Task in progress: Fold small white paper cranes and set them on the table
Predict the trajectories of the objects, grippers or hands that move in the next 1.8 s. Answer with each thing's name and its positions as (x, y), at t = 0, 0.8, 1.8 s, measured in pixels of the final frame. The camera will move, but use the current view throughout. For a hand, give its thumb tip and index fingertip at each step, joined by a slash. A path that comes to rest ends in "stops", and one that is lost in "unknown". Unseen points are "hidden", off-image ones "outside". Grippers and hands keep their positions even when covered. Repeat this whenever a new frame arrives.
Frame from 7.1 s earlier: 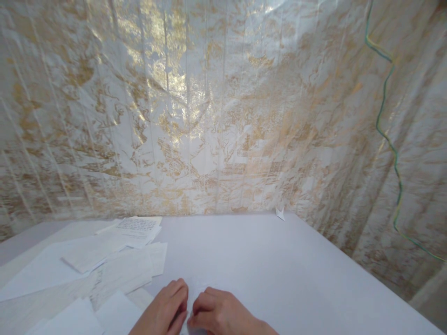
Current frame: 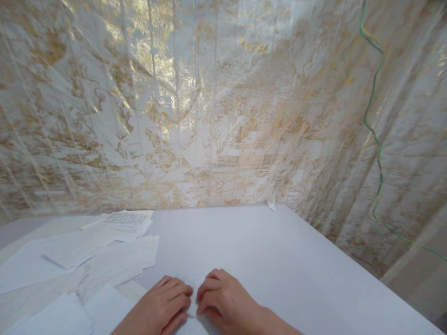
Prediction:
left hand: (186, 312)/(192, 316) (194, 290)/(193, 299) (191, 305)/(183, 314)

